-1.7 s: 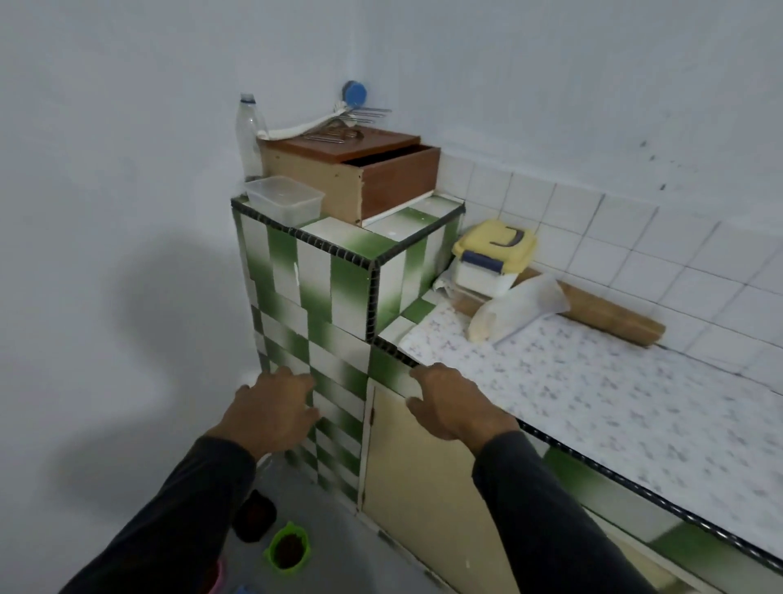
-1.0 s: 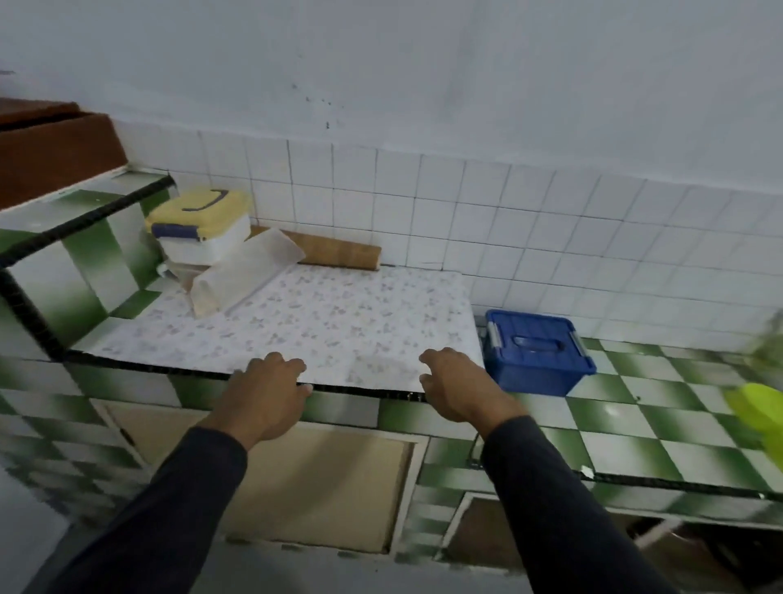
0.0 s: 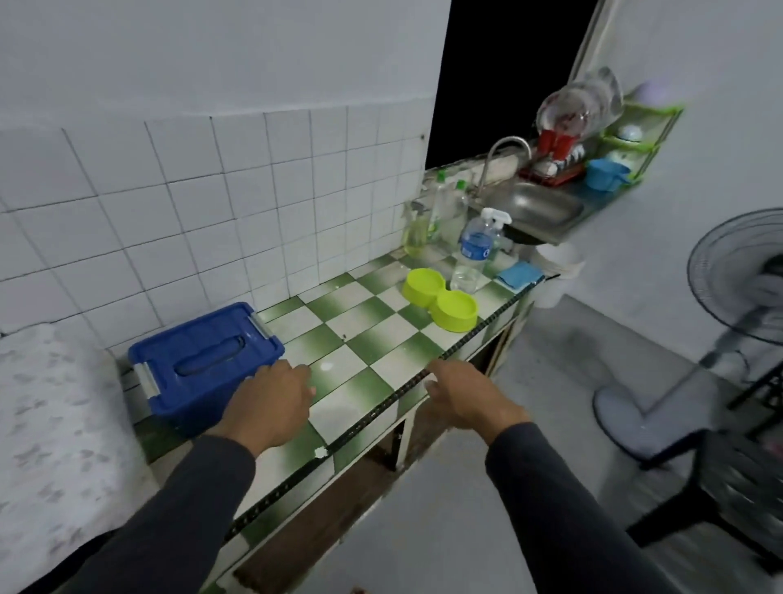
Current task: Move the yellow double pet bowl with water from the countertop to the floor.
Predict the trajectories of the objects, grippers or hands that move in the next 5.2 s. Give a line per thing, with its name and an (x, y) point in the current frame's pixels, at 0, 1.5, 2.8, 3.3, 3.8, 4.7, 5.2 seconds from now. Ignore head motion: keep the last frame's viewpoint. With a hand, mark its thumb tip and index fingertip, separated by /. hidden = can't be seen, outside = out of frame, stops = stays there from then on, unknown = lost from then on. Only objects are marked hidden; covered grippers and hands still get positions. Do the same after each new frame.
yellow-green double pet bowl: (440, 300) (440, 300) (439, 297) (439, 300) (439, 300) (443, 289) (439, 271)
left hand: (308, 384)/(305, 377) (432, 299)/(424, 295) (408, 279)/(405, 271) (405, 279)/(405, 277) (405, 278)/(407, 278) (406, 258)/(405, 267) (394, 255)/(399, 258)
right hand: (428, 380)/(431, 379) (489, 305)/(491, 305) (474, 307)/(475, 315) (473, 307)/(472, 319) (475, 311)/(473, 321) (482, 290)/(475, 300) (481, 262)/(474, 266)

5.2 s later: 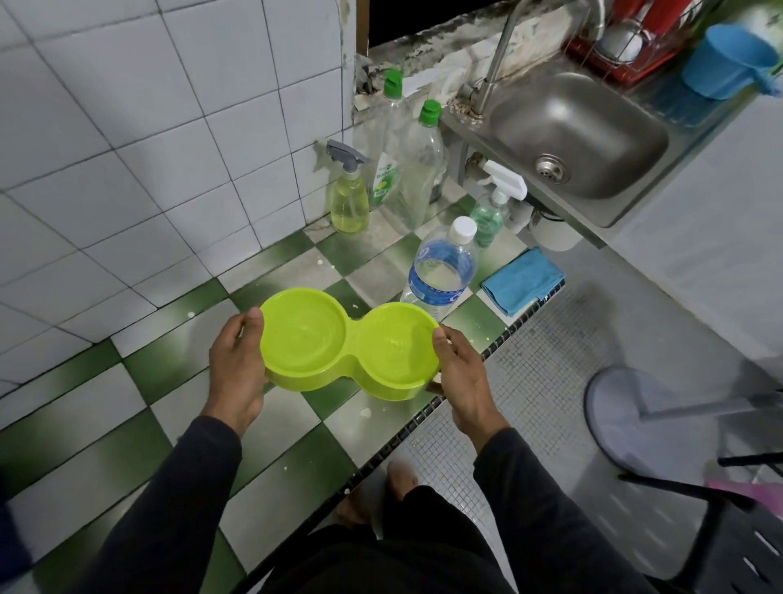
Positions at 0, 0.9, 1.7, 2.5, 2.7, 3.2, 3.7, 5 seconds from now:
yellow-green double pet bowl: (351, 343) (284, 293) (37, 267) hidden hidden hidden hidden hidden
left hand: (256, 311)/(270, 311) (134, 313)/(156, 310) outside unknown
right hand: (440, 328)/(430, 324) (386, 231)/(374, 217) (201, 90)/(175, 97) unknown

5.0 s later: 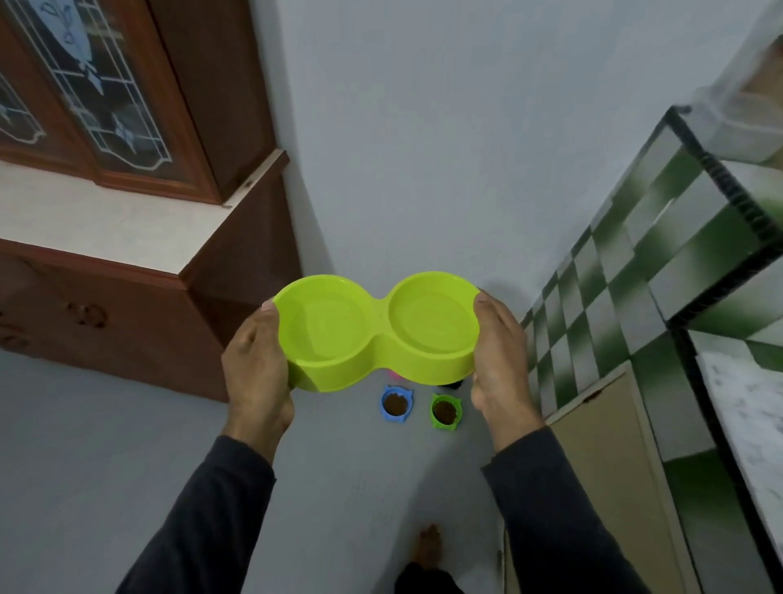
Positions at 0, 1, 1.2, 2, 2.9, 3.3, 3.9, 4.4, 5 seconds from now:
yellow-green double pet bowl: (379, 328) (371, 255) (369, 256) (358, 316) (352, 355) (348, 366) (346, 373) stops
left hand: (269, 300)/(281, 300) (306, 254)/(308, 253) (309, 260)/(313, 254) (320, 330)/(321, 322) (326, 373)/(324, 368) (330, 386)/(327, 381) (332, 397)/(328, 395) stops
right hand: (478, 299)/(470, 291) (425, 236)/(420, 229) (416, 236)/(412, 233) (387, 297)/(383, 296) (369, 335)/(365, 333) (363, 343)/(360, 341) (357, 349)/(355, 350) stops

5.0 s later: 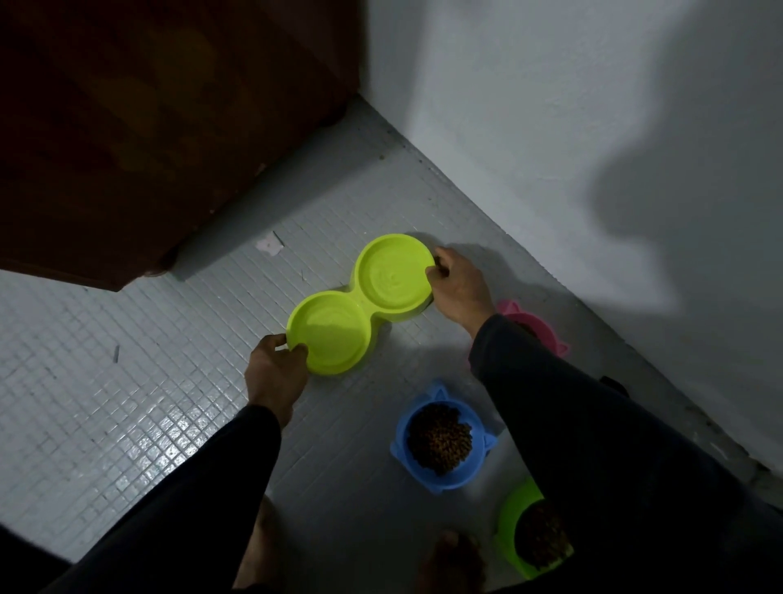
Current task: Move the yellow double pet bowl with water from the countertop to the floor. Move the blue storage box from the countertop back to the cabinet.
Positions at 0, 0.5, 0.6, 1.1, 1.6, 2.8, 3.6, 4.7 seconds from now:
left hand: (305, 345)/(295, 339) (306, 348)/(289, 334) (309, 348)/(293, 336) (391, 443)/(332, 344) unknown
right hand: (432, 269)/(432, 258) (443, 300)/(450, 282) (454, 317)/(464, 305) outside unknown

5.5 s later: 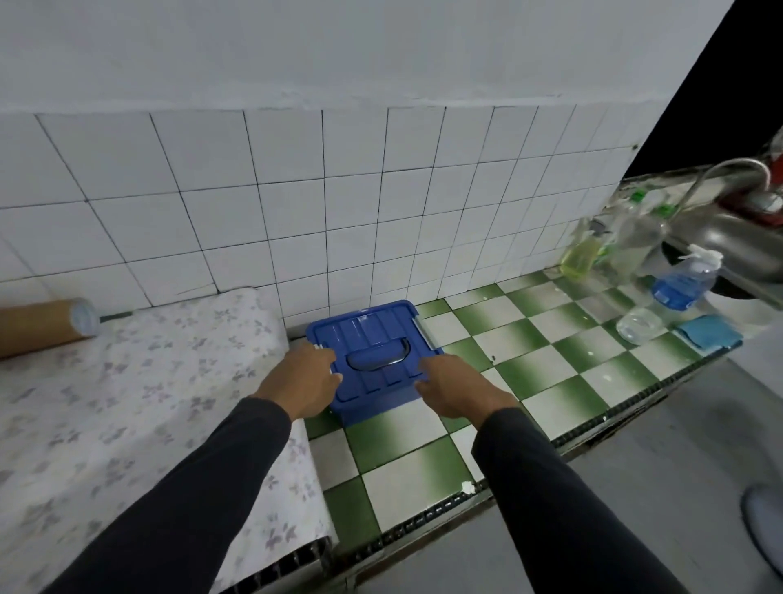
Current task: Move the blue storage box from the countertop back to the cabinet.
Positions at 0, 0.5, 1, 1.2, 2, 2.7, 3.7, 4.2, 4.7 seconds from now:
blue storage box: (373, 360) (373, 360) (375, 354) (374, 354) (376, 351) (385, 367) (499, 512) outside outside
left hand: (335, 372)/(328, 375) (339, 356)/(326, 342) (345, 362)/(320, 343) (347, 357)/(319, 340) (354, 349)/(322, 329) (359, 366)/(325, 347) (469, 521)/(417, 493) outside/(435, 589) outside
right hand: (420, 378)/(423, 380) (413, 340)/(417, 337) (403, 342)/(400, 315) (401, 341)/(401, 313) (400, 337)/(402, 306) (412, 351)/(414, 319) (528, 485)/(517, 432) (559, 581)/(549, 514) outside/(543, 556)

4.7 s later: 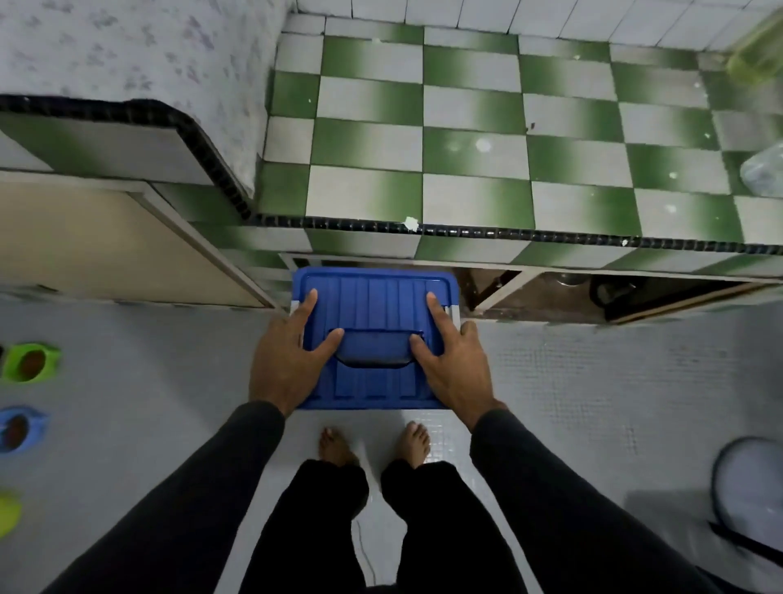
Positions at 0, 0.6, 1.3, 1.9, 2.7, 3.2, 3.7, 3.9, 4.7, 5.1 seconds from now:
blue storage box: (374, 338) (375, 335) (367, 318) (371, 291) (373, 273) stops
left hand: (336, 329)/(306, 287) (352, 335)/(334, 308) (353, 309)/(336, 288) (357, 282)/(340, 263) (355, 264)/(346, 250) (354, 265)/(345, 250) (358, 298)/(348, 285) (355, 322)/(350, 306) (352, 362)/(344, 342) (333, 338)/(328, 324)
right hand: (414, 332)/(437, 288) (398, 336)/(414, 308) (386, 312)/(403, 291) (390, 282)/(406, 263) (390, 264)/(403, 251) (391, 266)/(403, 251) (390, 296)/(401, 277) (394, 321)/(402, 303) (415, 368)/(423, 354) (441, 339)/(445, 336)

